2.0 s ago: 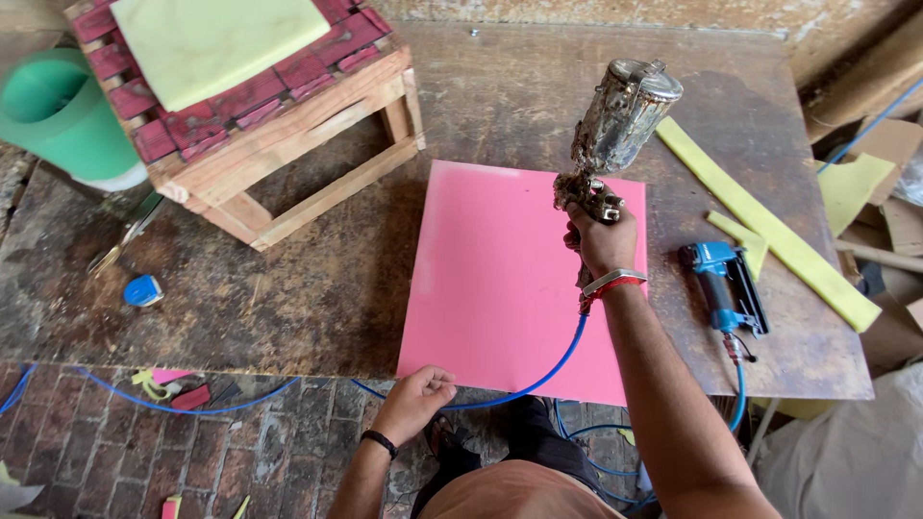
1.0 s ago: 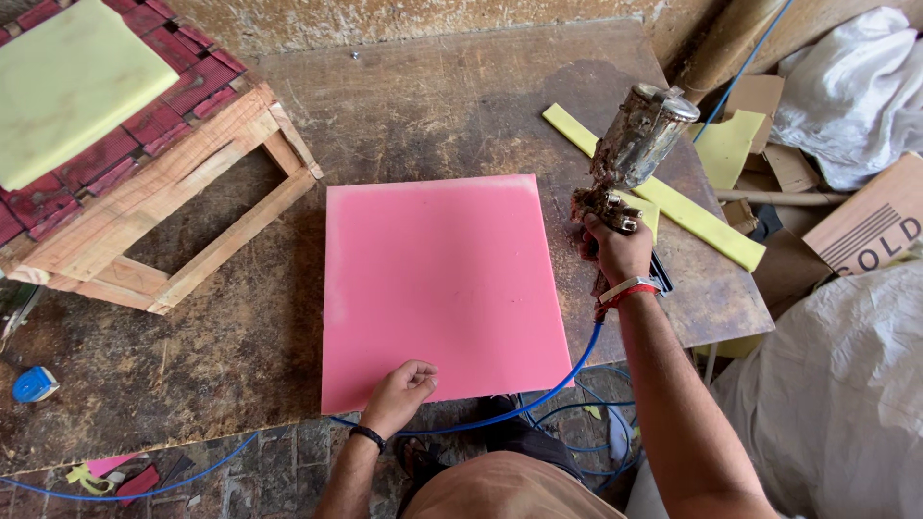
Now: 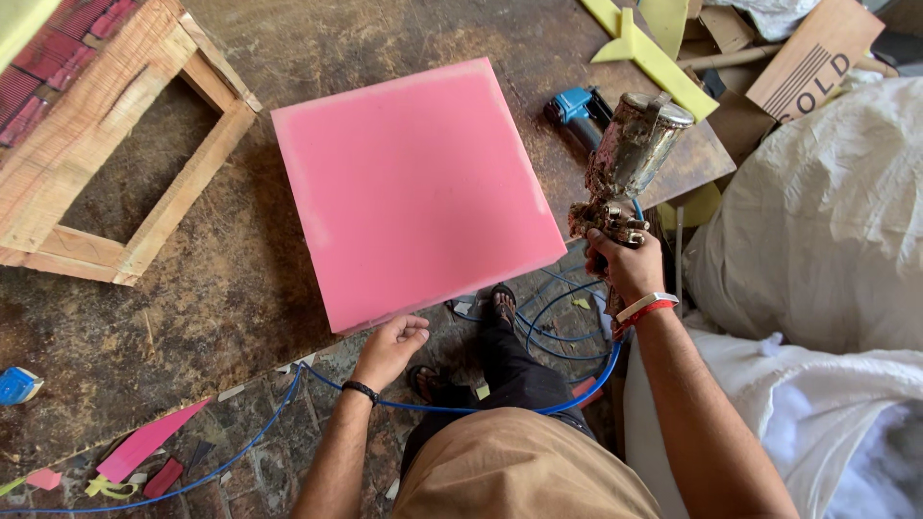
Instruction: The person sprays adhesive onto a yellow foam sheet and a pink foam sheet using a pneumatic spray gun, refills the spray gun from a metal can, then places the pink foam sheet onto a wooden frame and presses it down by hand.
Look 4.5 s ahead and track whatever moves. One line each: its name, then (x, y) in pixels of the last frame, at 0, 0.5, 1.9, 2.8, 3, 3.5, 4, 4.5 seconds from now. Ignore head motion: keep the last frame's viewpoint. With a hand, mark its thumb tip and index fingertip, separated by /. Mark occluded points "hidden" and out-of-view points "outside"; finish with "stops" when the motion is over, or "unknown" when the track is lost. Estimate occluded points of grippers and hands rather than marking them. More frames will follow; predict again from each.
metal spray gun: (620, 182) (628, 220) (419, 230) (564, 262) (637, 253) (643, 179) (577, 62) (417, 89)
round metal spray gun lid: (656, 110) (661, 151) (414, 154) (601, 191) (687, 184) (699, 105) outside outside
left hand: (426, 334)/(424, 327) (431, 352)/(429, 344) (350, 394)/(348, 388) (384, 377)/(384, 370) (400, 372)/(399, 365) (404, 374)/(402, 369) (392, 400)/(389, 395) (377, 400)/(376, 394)
right hand: (593, 232)/(595, 237) (602, 269)/(605, 260) (417, 299)/(424, 270) (535, 321)/(540, 297) (595, 305)/(599, 286) (603, 235)/(607, 220) (540, 123)/(546, 110) (412, 165)/(412, 154)

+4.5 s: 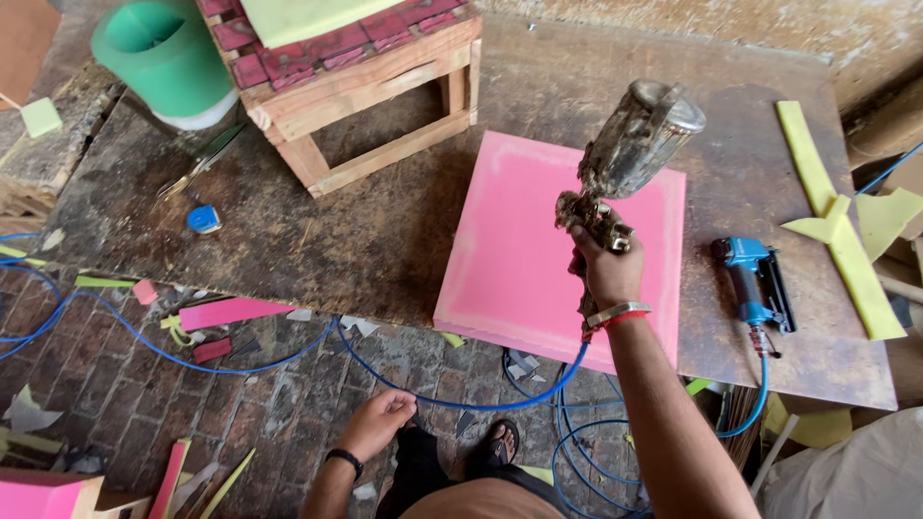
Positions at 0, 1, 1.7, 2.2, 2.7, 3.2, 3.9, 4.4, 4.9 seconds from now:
metal spray gun: (617, 173) (690, 262) (735, 310) (755, 341) (778, 296) (733, 355) (672, 259) (682, 277) (620, 281)
round metal spray gun lid: (668, 105) (784, 204) (825, 263) (821, 288) (865, 243) (786, 303) (725, 200) (725, 217) (659, 213)
left hand: (414, 405)/(415, 399) (427, 373)/(428, 369) (441, 374)/(443, 370) (440, 385)/(441, 381) (480, 385)/(478, 380) (478, 395)/(476, 389) (444, 405)/(443, 400) (443, 399)/(443, 394) (448, 388)/(446, 385)
right hand: (575, 230)/(579, 221) (628, 310)/(640, 298) (664, 349)/(681, 333) (692, 379)/(711, 363) (704, 336)/(716, 321) (683, 399)/(708, 376) (625, 314)/(648, 288) (632, 328)/(650, 306) (586, 342)/(606, 312)

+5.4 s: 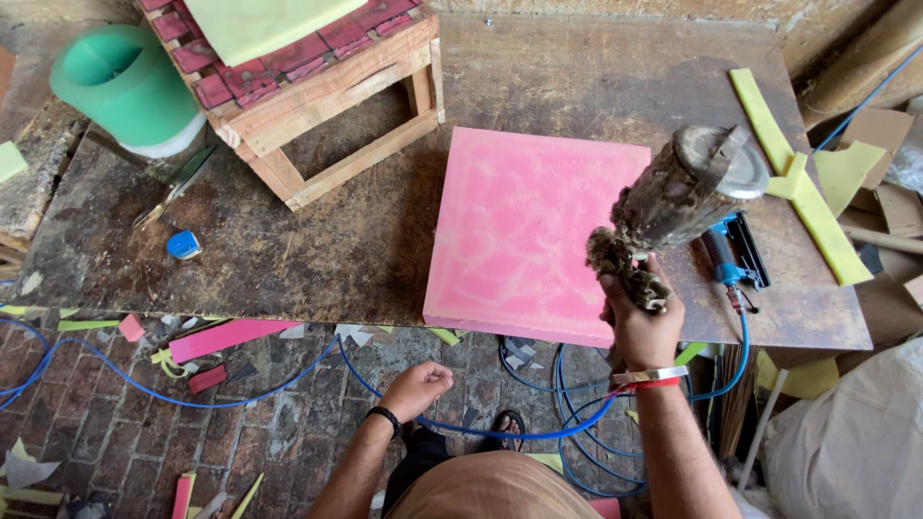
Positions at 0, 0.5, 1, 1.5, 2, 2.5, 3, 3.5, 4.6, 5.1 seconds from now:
metal spray gun: (658, 223) (697, 300) (698, 298) (631, 260) (438, 238) (120, 414) outside outside outside (199, 454)
round metal spray gun lid: (721, 160) (754, 241) (744, 234) (661, 197) (421, 172) outside outside outside outside outside
left hand: (452, 380)/(449, 378) (465, 379)/(464, 377) (469, 379)/(467, 377) (447, 391)/(445, 388) (347, 389)/(352, 383) (86, 488)/outside outside outside outside outside
right hand: (604, 278)/(616, 260) (656, 351)/(667, 336) (657, 350)/(664, 350) (605, 312)/(610, 295) (440, 300)/(433, 277) (229, 405)/(205, 394) (189, 484)/(168, 502) outside outside (235, 455)/(208, 450)

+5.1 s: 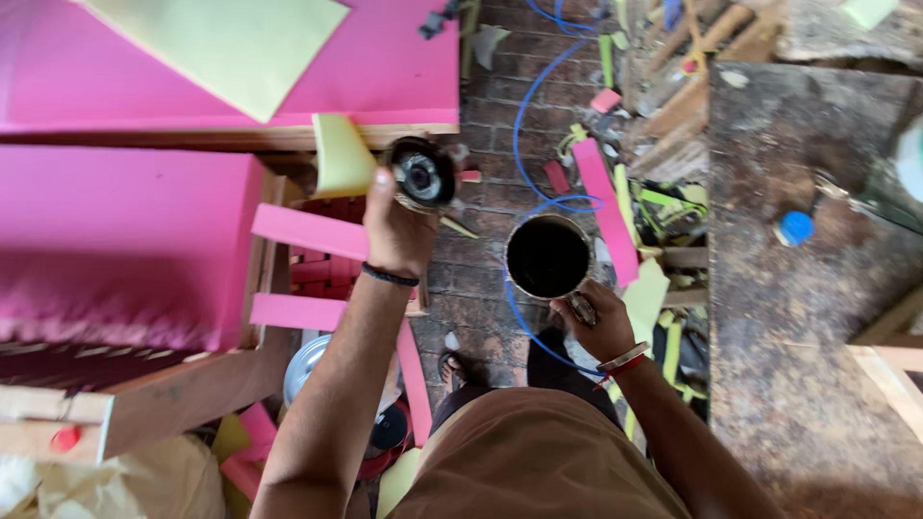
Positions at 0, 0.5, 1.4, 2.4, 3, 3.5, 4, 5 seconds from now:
metal spray gun: (555, 271) (765, 278) (565, 178) (404, 288) (437, 288) (458, 288) (388, 243) (271, 270)
round metal spray gun lid: (420, 174) (673, 183) (752, 191) hidden hidden hidden hidden hidden
large metal adhesive can: (335, 378) (335, 378) (335, 378) (335, 378) (349, 382) (365, 402) (222, 486) outside
left hand: (384, 177)/(420, 144) (625, 166)/(658, 178) (384, 356)/(389, 359) (362, 374)/(347, 372) (377, 373)/(369, 367) (398, 402)/(396, 401) (221, 439)/(229, 471) outside
right hand: (553, 304)/(558, 278) (717, 308)/(726, 299) (571, 232)/(563, 222) (421, 320)/(421, 306) (450, 320)/(451, 312) (465, 314)/(462, 305) (415, 272)/(410, 262) (305, 297)/(301, 265)

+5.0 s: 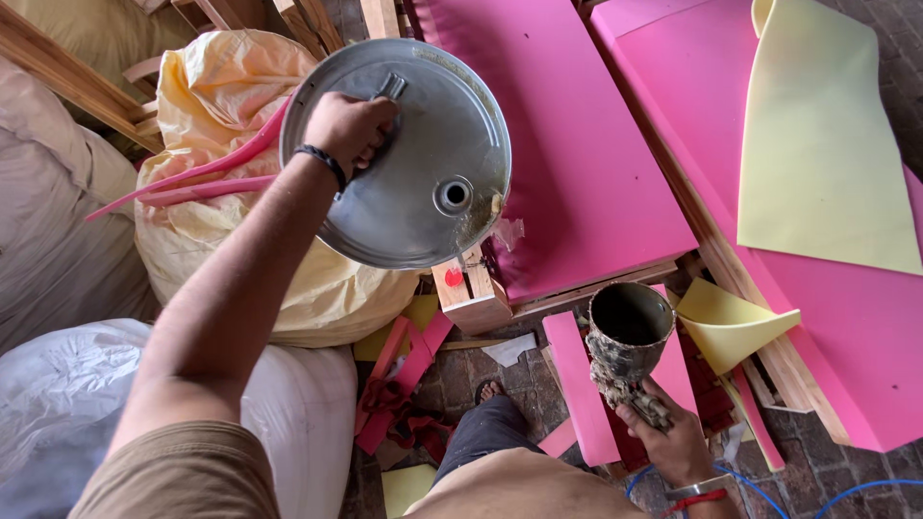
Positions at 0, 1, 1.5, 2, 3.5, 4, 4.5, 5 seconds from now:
metal spray gun: (627, 353) (556, 341) (563, 373) (556, 380) (551, 392) (562, 375) (569, 301) (589, 289)
large metal adhesive can: (397, 153) (463, 245) (472, 262) (477, 269) (473, 273) (480, 260) (457, 213) (322, 202)
left hand: (394, 111)/(385, 131) (478, 235)/(488, 254) (522, 321)/(530, 325) (529, 331)/(526, 327) (531, 359)/(525, 356) (516, 315)/(519, 325) (448, 194)/(457, 200) (294, 199)/(285, 207)
right hand: (623, 407)/(642, 377) (579, 397)/(588, 361) (580, 421)/(588, 384) (568, 424)/(576, 386) (556, 433)/(568, 396) (563, 418)/(576, 384) (564, 350)/(580, 318) (575, 337)/(584, 310)

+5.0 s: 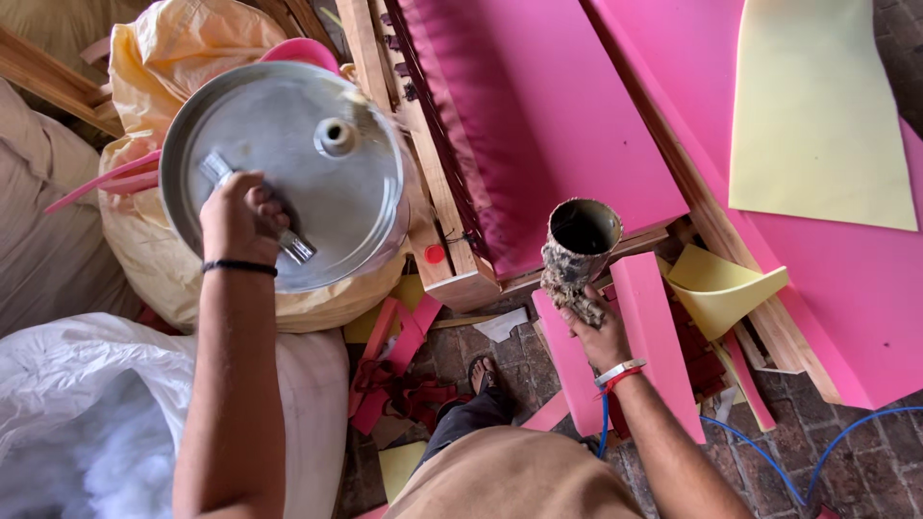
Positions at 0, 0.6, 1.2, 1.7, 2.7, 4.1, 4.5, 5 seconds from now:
metal spray gun: (577, 259) (638, 282) (712, 389) (747, 474) (756, 473) outside outside outside
large metal adhesive can: (286, 176) (333, 412) (434, 467) (478, 382) (509, 381) hidden hidden hidden
left hand: (256, 174)/(247, 183) (305, 405)/(301, 413) (418, 461)/(416, 467) (474, 387)/(474, 382) (457, 383)/(465, 374) outside outside outside
right hand: (564, 309)/(572, 282) (614, 337)/(616, 315) (684, 436)/(689, 428) (704, 513)/(711, 517) (704, 508)/(710, 501) outside outside outside

